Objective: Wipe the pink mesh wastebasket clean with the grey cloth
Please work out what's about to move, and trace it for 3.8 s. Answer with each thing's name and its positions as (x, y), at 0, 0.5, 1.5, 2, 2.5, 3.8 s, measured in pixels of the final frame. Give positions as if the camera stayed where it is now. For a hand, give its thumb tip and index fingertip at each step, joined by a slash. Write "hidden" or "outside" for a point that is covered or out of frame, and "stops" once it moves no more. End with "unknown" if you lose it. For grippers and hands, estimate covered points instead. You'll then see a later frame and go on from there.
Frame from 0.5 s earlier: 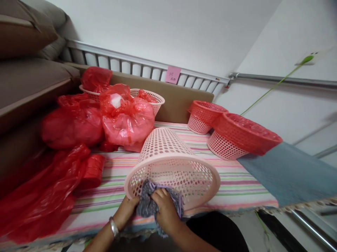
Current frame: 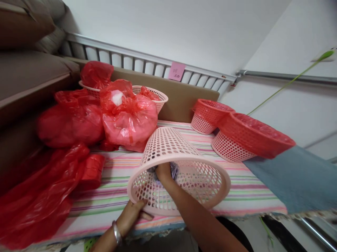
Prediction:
grey cloth: (165, 172) hidden hidden hidden (160, 193) (167, 163)
left hand: (148, 197)/(147, 189) (143, 191)/(143, 193) (150, 195)/(150, 192) (145, 191)/(146, 195) (143, 190)/(146, 182) (144, 189)/(145, 196)

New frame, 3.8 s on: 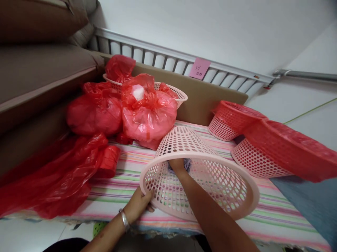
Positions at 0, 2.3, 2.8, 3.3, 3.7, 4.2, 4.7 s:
pink mesh wastebasket: (195, 173) (180, 178) (178, 175) (181, 177) (184, 179) (180, 177) (175, 177)
grey cloth: (180, 165) (174, 199) (174, 199) (174, 199) (172, 195) (175, 171) (168, 210)
left hand: (156, 187)/(156, 195) (154, 204)/(156, 210) (152, 204)/(156, 215) unknown

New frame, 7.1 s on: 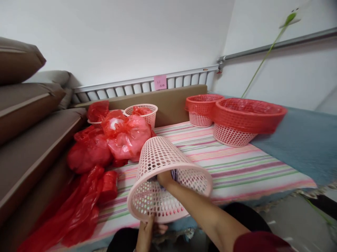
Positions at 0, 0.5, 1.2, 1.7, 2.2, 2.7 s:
grey cloth: (165, 192) (163, 180) (166, 204) (165, 176) (158, 180) (162, 206)
left hand: (154, 210)/(156, 210) (157, 209)/(159, 207) (146, 207)/(144, 202) (149, 207)/(144, 202) (149, 206)/(147, 201) (149, 207)/(150, 201)

